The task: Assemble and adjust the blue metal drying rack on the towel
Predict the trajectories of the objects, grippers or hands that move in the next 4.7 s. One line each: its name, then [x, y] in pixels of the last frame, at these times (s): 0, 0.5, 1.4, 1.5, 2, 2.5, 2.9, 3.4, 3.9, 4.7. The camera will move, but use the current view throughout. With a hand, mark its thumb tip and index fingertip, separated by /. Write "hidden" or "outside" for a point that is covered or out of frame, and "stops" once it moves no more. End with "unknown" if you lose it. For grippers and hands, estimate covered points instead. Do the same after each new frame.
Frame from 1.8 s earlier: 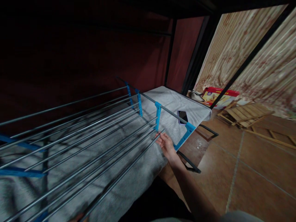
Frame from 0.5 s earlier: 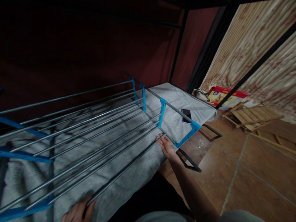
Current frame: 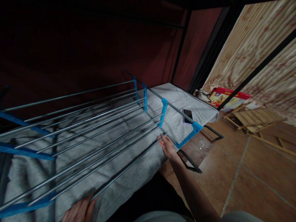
silver metal rod: [127, 166] [123, 170] [117, 176] [118, 176] [126, 169] [131, 166] [130, 168] [132, 167] [133, 165] [133, 164]

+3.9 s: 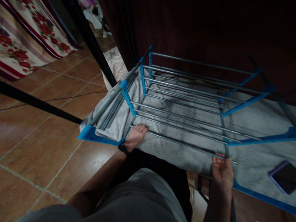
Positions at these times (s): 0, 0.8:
left hand: [145, 132]/[148, 129] [142, 127]/[142, 123]

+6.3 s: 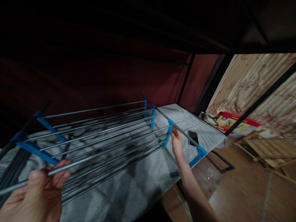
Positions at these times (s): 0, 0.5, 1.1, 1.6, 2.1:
silver metal rod: hidden hidden [114, 153] [117, 153] [121, 149]
blue and metal drying rack: [114, 144] [111, 146] [108, 153] stops
right hand: [171, 133]/[171, 127] [170, 133]/[171, 126] [128, 160]/[121, 149] [109, 161]/[89, 159] [112, 159]/[91, 159]

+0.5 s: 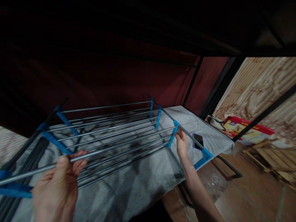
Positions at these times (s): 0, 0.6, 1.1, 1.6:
silver metal rod: hidden [124, 147] [126, 147] [130, 144]
blue and metal drying rack: [120, 141] [118, 147] stops
right hand: [176, 134]/[178, 126] [136, 155]/[130, 144] [118, 154]/[102, 151] [121, 153]/[104, 151]

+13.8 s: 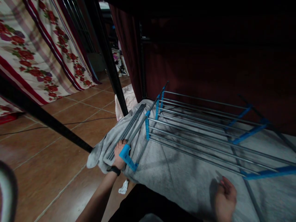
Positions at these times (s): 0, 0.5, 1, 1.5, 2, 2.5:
silver metal rod: hidden hidden [137, 118] [132, 103] [133, 108] [175, 159]
right hand: [220, 185]/[222, 178] [216, 183]/[216, 178] stops

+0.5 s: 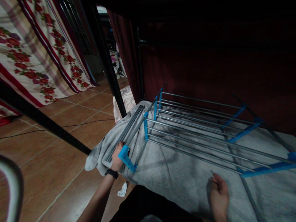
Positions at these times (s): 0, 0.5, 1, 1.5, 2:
silver metal rod: hidden [135, 120] [130, 104] [131, 109] [174, 159]

